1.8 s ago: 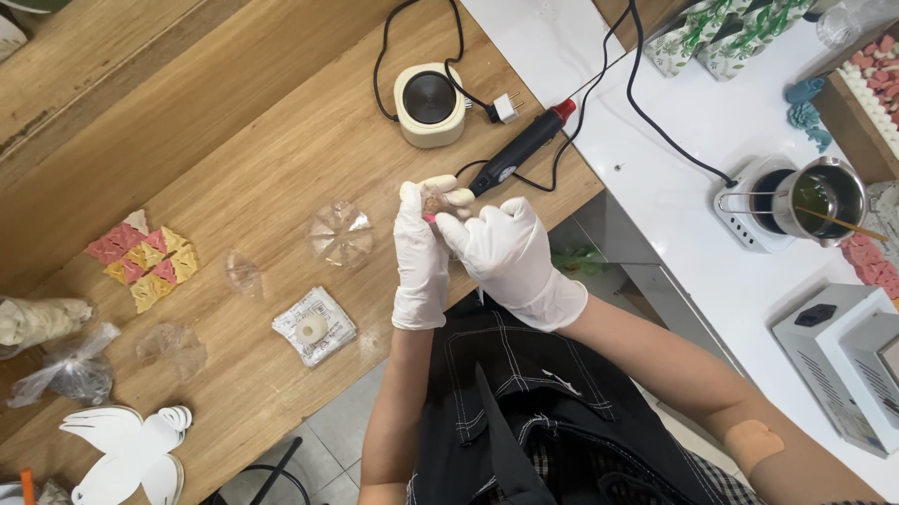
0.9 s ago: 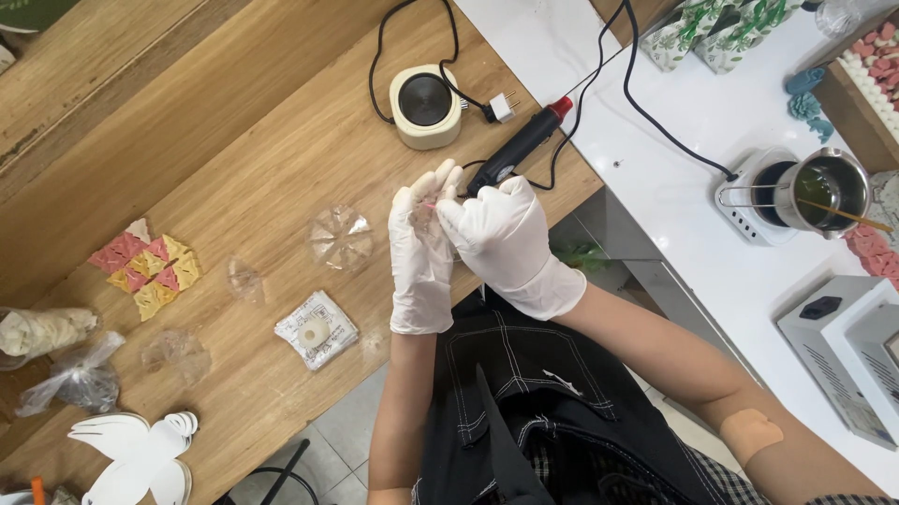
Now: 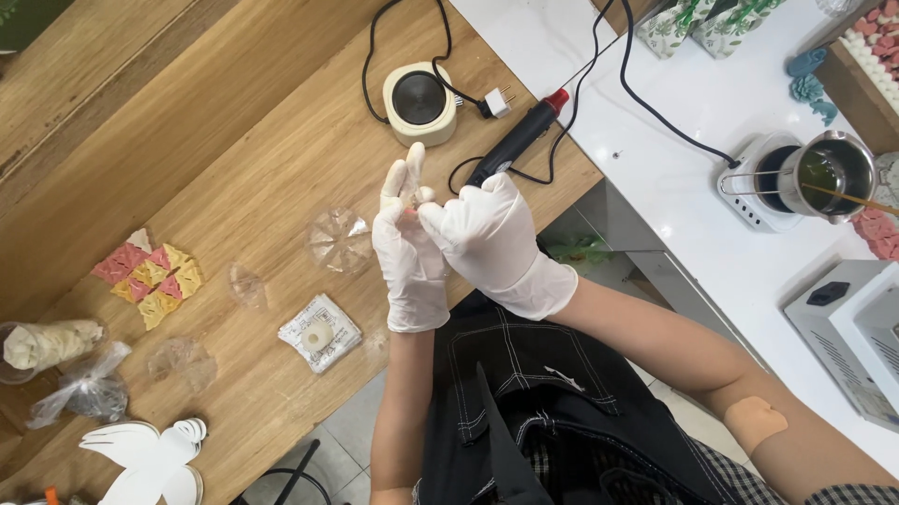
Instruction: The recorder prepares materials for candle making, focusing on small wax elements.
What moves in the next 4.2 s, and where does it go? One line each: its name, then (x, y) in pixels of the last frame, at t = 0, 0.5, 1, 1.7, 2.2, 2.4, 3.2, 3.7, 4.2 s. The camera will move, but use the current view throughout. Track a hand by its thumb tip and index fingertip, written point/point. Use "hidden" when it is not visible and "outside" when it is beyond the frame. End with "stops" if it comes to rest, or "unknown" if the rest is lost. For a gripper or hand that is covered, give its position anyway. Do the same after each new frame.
right hand: (430, 218)/(444, 227) (435, 221)/(441, 220) (433, 229)/(444, 236) (439, 230)/(443, 238) (421, 234)/(441, 244) (421, 232)/(443, 246) (429, 229)/(445, 238) (427, 231)/(449, 244) (433, 217)/(454, 232)

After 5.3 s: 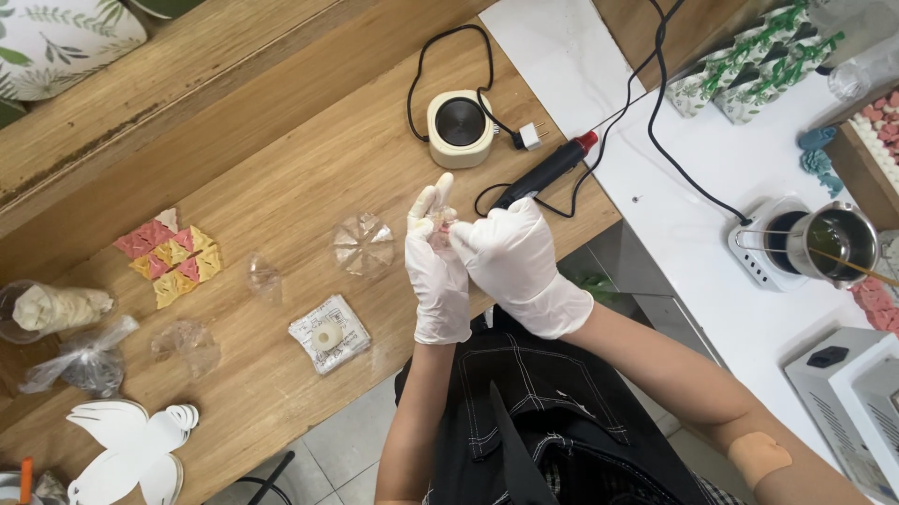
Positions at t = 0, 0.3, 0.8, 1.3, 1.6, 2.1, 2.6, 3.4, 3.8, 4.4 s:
small clear plastic mold: (442, 231) (440, 231) (455, 231) (459, 245) stops
thin pink scraping tool: (447, 229) (442, 228) (457, 240) (487, 253) (486, 252) (483, 253) (476, 247) (471, 253) (475, 254) (480, 249)
left hand: (432, 217)/(429, 189) (431, 218)/(428, 191) (439, 219)/(448, 198) (474, 248)/(452, 222) (474, 262)/(452, 230) (472, 264)/(457, 232) (469, 261)/(454, 232) stops
right hand: (453, 234)/(469, 246) (449, 234)/(464, 242) (464, 244)/(470, 242) (494, 255)/(495, 253) (493, 256)/(490, 250) (494, 257)/(493, 250) (481, 254)/(478, 245) (477, 261)/(476, 256) (482, 261)/(479, 255) (488, 256)/(484, 249)

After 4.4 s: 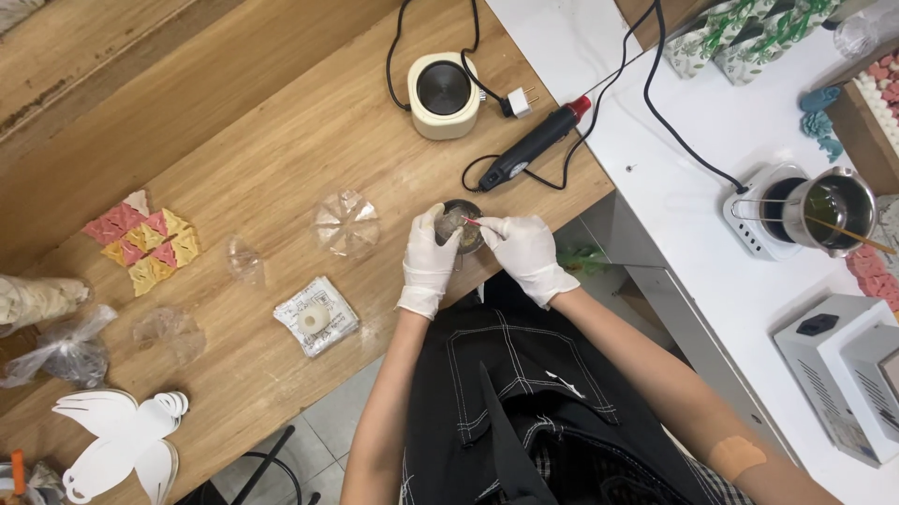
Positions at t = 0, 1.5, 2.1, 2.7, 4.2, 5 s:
thin pink scraping tool: (472, 222) (461, 202) (459, 213) (460, 209) (477, 219) (459, 220)
left hand: (461, 230)/(440, 205) (430, 201)/(454, 203) (435, 204)/(454, 204) (439, 213)/(441, 190) (427, 210)/(440, 204) (441, 210)/(451, 211)
right hand: (480, 229)/(477, 221) (473, 208)/(475, 204) (462, 219)/(470, 216) (466, 212)/(470, 209) (487, 227)/(484, 221) (465, 223)/(475, 229)

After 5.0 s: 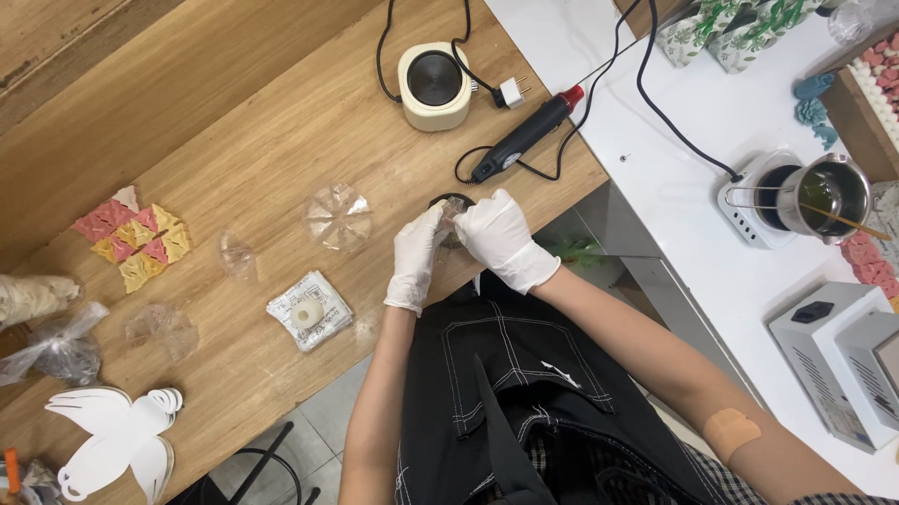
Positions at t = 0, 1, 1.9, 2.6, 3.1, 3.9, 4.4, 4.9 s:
thin pink scraping tool: (454, 219) (475, 213) (461, 228) (468, 218) (447, 222) (449, 207) (446, 203) (448, 197)
left hand: (435, 209)/(446, 210) (460, 233)/(433, 182) (460, 234)/(418, 186) (422, 210)/(439, 205) (427, 205)/(445, 202) (428, 200)/(441, 208) (423, 189)/(446, 189) (423, 186)/(443, 189)
right hand: (459, 222)/(470, 227) (479, 219)/(483, 215) (468, 236)/(469, 230) (476, 225)/(475, 219) (454, 226)/(461, 225) (456, 212)/(456, 206) (457, 211)/(463, 208) (459, 205)/(460, 196)

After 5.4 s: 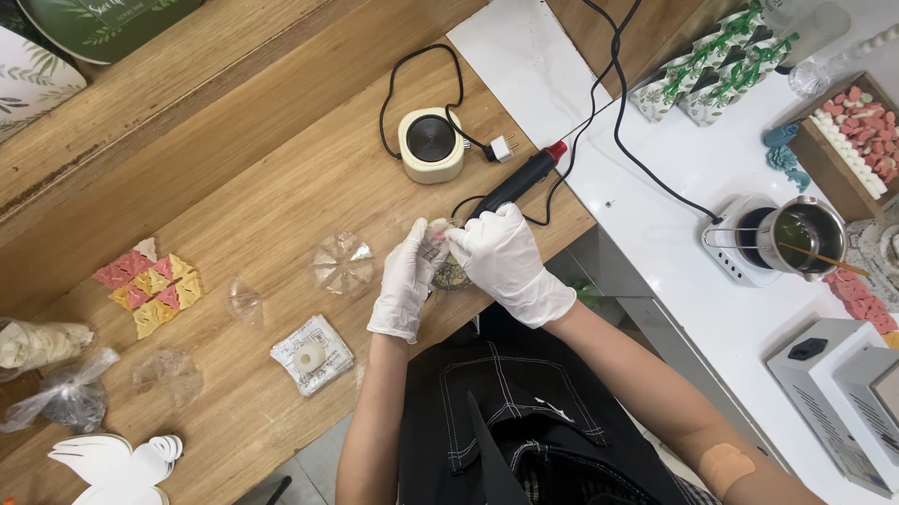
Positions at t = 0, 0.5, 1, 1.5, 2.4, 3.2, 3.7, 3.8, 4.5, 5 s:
small clear plastic mold: (435, 240) (431, 238) (428, 237) (430, 236) (434, 230) (444, 226) (447, 225) stops
thin pink scraping tool: (440, 234) (430, 243) (429, 239) (426, 239) (433, 238) (472, 227) (458, 219) (460, 220) (453, 226) (452, 235)
left hand: (418, 221)/(441, 222) (414, 225)/(432, 224) (410, 225)/(428, 223) (413, 221)/(433, 224) (411, 216)/(433, 214) (426, 227)/(432, 204) (431, 233)/(442, 208) stops
right hand: (452, 243)/(455, 236) (455, 243)/(447, 237) (457, 244)/(440, 231) (449, 246)/(441, 241) (449, 245)/(444, 239) (474, 230)/(471, 220) (471, 231)/(468, 214) (474, 231)/(470, 215) (467, 234)/(466, 219) (468, 243)/(460, 227)

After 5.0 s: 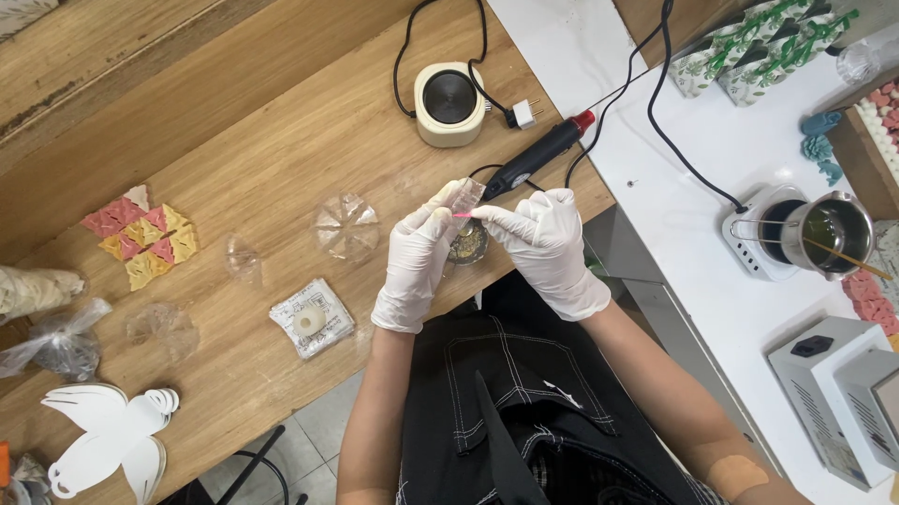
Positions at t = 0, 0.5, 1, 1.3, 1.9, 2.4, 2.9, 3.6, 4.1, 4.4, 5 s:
small clear plastic mold: (465, 201) (436, 205) (448, 213) (448, 210) (442, 215) (437, 221) (440, 221) (450, 219) (450, 215) stops
thin pink scraping tool: (466, 215) (475, 220) (473, 241) (485, 242) (455, 213) (438, 213) (443, 217) (460, 212) (459, 208) (455, 205) (452, 210)
left hand: (445, 210)/(457, 186) (416, 199)/(429, 186) (436, 207)/(444, 202) (437, 203)/(444, 202) (420, 204)/(440, 196) (422, 203)/(444, 200) (425, 202)/(445, 201) (438, 200)/(452, 204) (436, 199)/(449, 201) stops
right hand: (483, 224)/(476, 206) (489, 230)/(485, 217) (506, 250)/(473, 232) (519, 252)/(487, 235) (460, 220)/(463, 215) (458, 223)/(446, 209) (464, 226)/(457, 216) (468, 211)/(472, 210) (466, 211)/(471, 209) (469, 214)/(463, 200) (461, 215)/(463, 209)

